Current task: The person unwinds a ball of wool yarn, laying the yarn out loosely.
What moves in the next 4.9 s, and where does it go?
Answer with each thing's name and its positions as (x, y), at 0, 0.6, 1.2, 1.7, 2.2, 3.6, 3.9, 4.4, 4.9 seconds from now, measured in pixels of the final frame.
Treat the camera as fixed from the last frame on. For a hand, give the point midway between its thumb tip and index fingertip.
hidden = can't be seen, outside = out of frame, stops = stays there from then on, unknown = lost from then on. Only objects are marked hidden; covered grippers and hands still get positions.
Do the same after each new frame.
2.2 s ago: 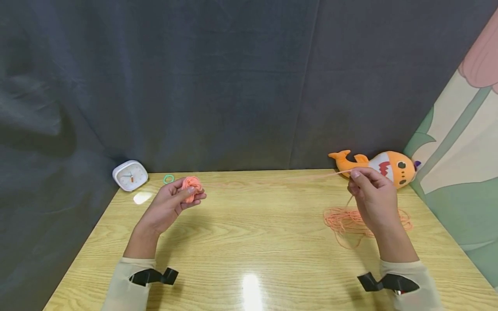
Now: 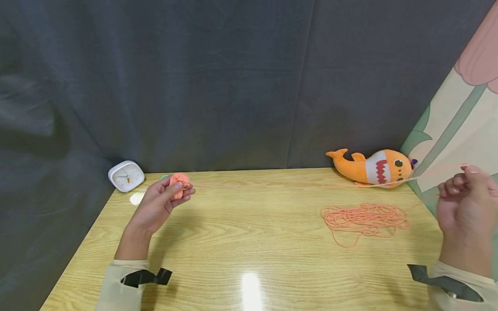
orange ball of wool yarn: (180, 183) (185, 185) (189, 186) (191, 186) (193, 186) stops
left hand: (189, 183) (195, 185) (199, 187) unknown
right hand: (466, 168) (437, 169) (432, 166) (374, 162) (290, 171) (239, 197) (258, 190) (278, 184) (300, 179)

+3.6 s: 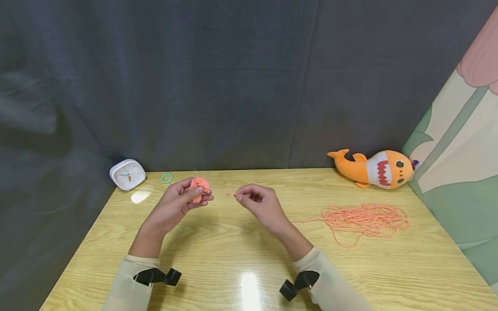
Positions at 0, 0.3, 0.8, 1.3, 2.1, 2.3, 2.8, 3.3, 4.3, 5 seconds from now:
orange ball of wool yarn: (200, 187) (200, 188) (200, 188) (198, 187) (196, 186) (196, 186) (194, 186) (192, 186) (188, 185) (185, 184)
left hand: (210, 187) (210, 187) (210, 187) (207, 186) (206, 185) (205, 185) (204, 185) (202, 184) (198, 183) (191, 183)
right hand: (242, 196) (260, 190) (281, 184) (302, 179) (334, 175) (340, 173) (364, 166) (392, 163) (437, 163) (452, 165)

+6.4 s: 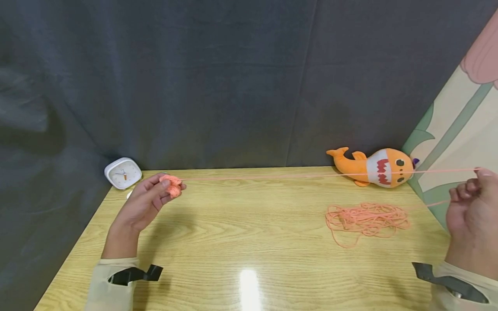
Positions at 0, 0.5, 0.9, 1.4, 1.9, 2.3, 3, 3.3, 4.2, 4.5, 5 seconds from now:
orange ball of wool yarn: (173, 185) (165, 179) (172, 182) (184, 185) (188, 186) (190, 187) (193, 187) stops
left hand: (179, 182) (171, 175) (179, 178) (191, 182) (195, 184) (197, 184) (200, 184) stops
right hand: (479, 171) (489, 176) (466, 171) (434, 169) (338, 162) (268, 175) (217, 193) (222, 195) (260, 187) (272, 186) (297, 179)

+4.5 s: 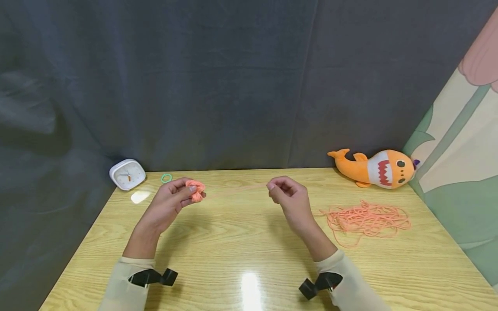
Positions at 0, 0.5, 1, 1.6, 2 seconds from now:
right hand: (274, 186) (298, 179) (320, 177) (341, 174) (363, 168)

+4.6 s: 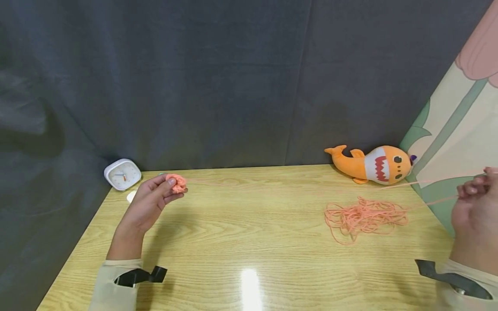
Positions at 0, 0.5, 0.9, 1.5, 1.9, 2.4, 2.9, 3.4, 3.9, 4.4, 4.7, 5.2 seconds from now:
orange ball of wool yarn: (177, 183) (183, 185) (184, 186) (187, 187) stops
left hand: (183, 180) (189, 183) (190, 183) (193, 185) (196, 186) stops
right hand: (490, 171) (464, 163) (411, 157) (297, 168) (251, 179) (223, 191) (227, 198) (253, 192) (281, 184) (309, 176) (329, 171) (359, 165)

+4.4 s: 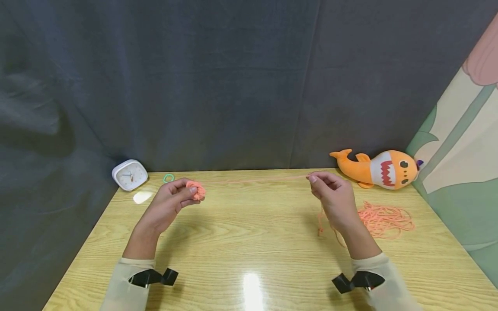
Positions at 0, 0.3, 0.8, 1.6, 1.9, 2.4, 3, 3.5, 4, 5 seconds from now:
left hand: (203, 189) (204, 189) (203, 188) (203, 189) (202, 188) (198, 187) (197, 185) (193, 183) (194, 184) (200, 187)
right hand: (314, 178) (334, 174) (365, 169) (408, 162) (418, 161) (453, 165) (496, 174) outside (458, 170) (319, 173)

